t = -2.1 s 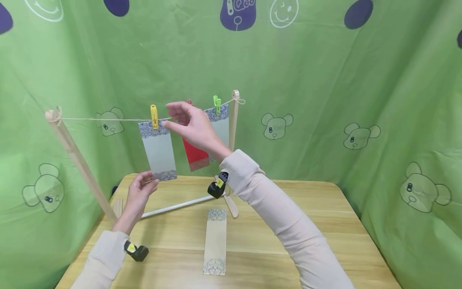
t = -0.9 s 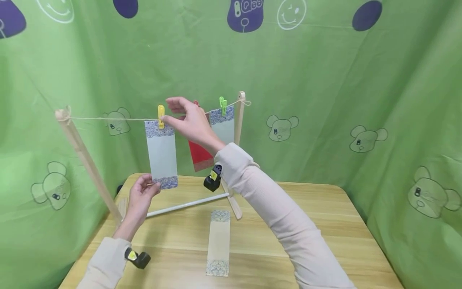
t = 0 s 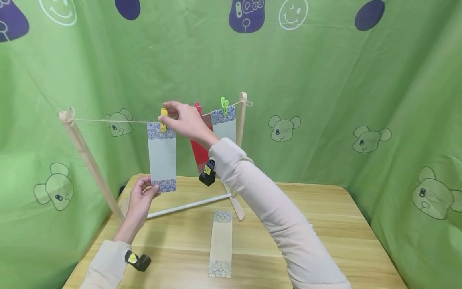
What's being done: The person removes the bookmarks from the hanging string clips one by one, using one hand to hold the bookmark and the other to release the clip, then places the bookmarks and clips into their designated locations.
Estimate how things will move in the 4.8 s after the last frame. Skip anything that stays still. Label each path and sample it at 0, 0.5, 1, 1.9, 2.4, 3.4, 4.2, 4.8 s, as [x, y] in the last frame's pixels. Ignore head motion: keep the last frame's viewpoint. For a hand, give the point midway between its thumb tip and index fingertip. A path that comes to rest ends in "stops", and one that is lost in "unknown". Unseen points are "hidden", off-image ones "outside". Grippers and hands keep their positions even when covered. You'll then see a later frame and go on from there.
yellow clothespin: [164, 120] [163, 120] [164, 119] [163, 117] [163, 115] [165, 111] [170, 115] [175, 118]
right hand: [174, 112] [176, 111] [176, 111] [176, 109] [177, 107] [180, 103] [184, 108] [189, 110]

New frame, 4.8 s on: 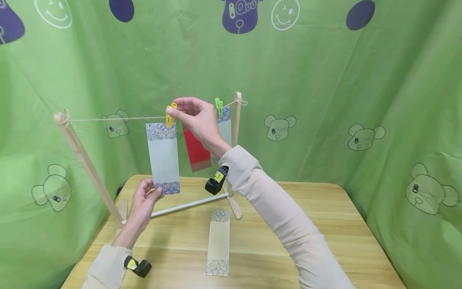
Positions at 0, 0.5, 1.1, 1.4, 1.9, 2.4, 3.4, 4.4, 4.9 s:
pale blue patterned bookmark: [163, 159] [162, 159] [162, 160] [161, 161] [164, 164] [166, 168] [166, 175] [169, 185] [170, 190]
yellow clothespin: [170, 116] [176, 117] [186, 121] [192, 122] [205, 128] [214, 135] [234, 155] [252, 175] [262, 186]
left hand: [173, 186] [173, 187] [172, 188] [171, 189] [173, 192] [174, 195] [175, 203] [176, 212] [177, 217]
right hand: [184, 108] [189, 109] [200, 113] [207, 114] [219, 119] [229, 126] [249, 146] [266, 167] [276, 178]

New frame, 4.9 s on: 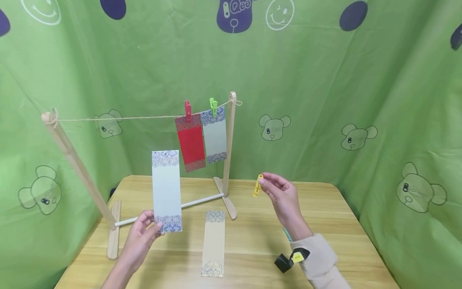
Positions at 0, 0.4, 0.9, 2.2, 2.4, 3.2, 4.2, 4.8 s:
pale blue patterned bookmark: [167, 191] [168, 195] [170, 198] [185, 216] [187, 218] [198, 230] [205, 237] [206, 240]
yellow clothespin: [258, 185] [269, 191] [282, 200] [295, 225] [297, 227] [304, 230] [310, 237] [313, 241]
left hand: [174, 218] [175, 221] [177, 224] [189, 239] [190, 241] [201, 252] [207, 257] [209, 260]
right hand: [272, 177] [282, 182] [297, 191] [310, 215] [311, 217] [318, 219] [321, 227] [324, 229]

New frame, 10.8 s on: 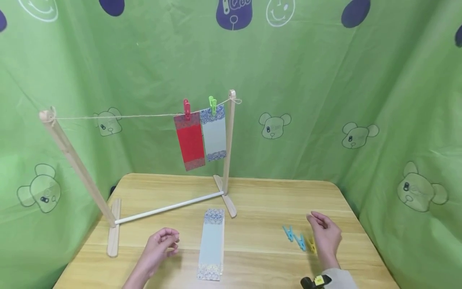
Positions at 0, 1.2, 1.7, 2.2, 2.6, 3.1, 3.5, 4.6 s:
left hand: [191, 234] [187, 223] [185, 219] [183, 215] [183, 213] [182, 209] [184, 205] [180, 196]
right hand: [320, 212] [312, 197] [307, 192] [303, 187] [299, 181] [291, 176] [282, 169] [267, 154]

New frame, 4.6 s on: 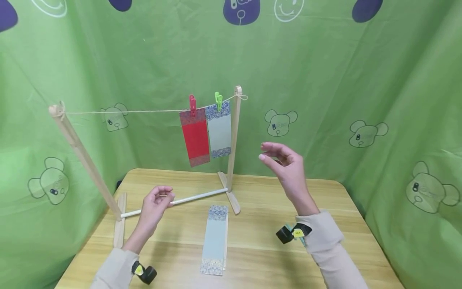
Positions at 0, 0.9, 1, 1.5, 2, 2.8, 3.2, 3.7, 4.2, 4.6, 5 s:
left hand: [185, 192] [185, 182] [185, 181] [184, 177] [186, 174] [192, 166] [193, 164] [195, 163] [198, 163] [201, 164] [202, 166]
right hand: [273, 151] [256, 137] [255, 135] [246, 126] [237, 114] [222, 102] [212, 100] [209, 98] [206, 98] [203, 100] [203, 100]

